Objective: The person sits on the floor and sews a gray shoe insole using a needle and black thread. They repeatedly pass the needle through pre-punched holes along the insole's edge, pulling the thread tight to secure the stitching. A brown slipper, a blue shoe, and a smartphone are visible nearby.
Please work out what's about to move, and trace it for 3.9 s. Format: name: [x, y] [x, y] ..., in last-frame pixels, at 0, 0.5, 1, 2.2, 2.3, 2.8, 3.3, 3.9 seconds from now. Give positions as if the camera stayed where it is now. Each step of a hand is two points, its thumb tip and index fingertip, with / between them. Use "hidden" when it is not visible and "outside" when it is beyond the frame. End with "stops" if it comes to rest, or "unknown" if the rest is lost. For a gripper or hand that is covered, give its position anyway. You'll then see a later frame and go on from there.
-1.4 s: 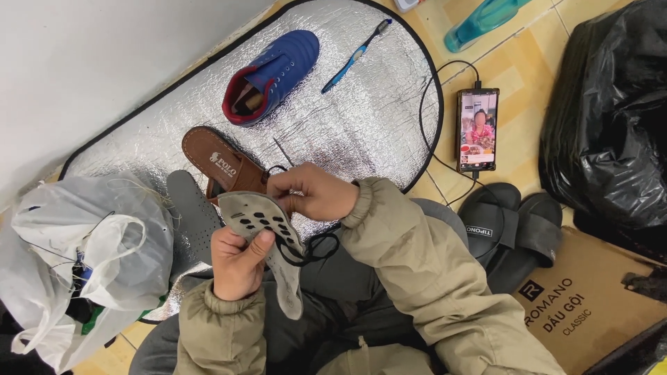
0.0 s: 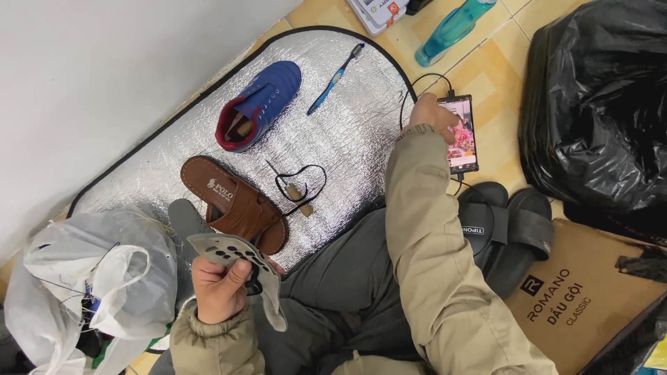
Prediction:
gray perforated insole: [246, 265] [247, 260] [250, 251] [260, 256] [264, 263] [263, 253] [257, 247] [235, 241]
black thread: hidden hidden hidden [275, 237] [276, 232] [278, 226] [279, 220] [271, 208]
left hand: [243, 265]/[254, 266] [246, 263]/[255, 265] [246, 256]/[255, 250] [257, 257]/[267, 252] [261, 266]/[274, 262] [261, 258]/[265, 250] [251, 254]/[259, 243] [230, 245]/[236, 237]
right hand: [432, 101]/[449, 120] [334, 128]/[329, 110] [281, 248]/[266, 242] [278, 230]/[274, 230] [279, 219]/[278, 219] [282, 233]/[269, 236] [289, 227]/[260, 219] [291, 204]/[273, 202]

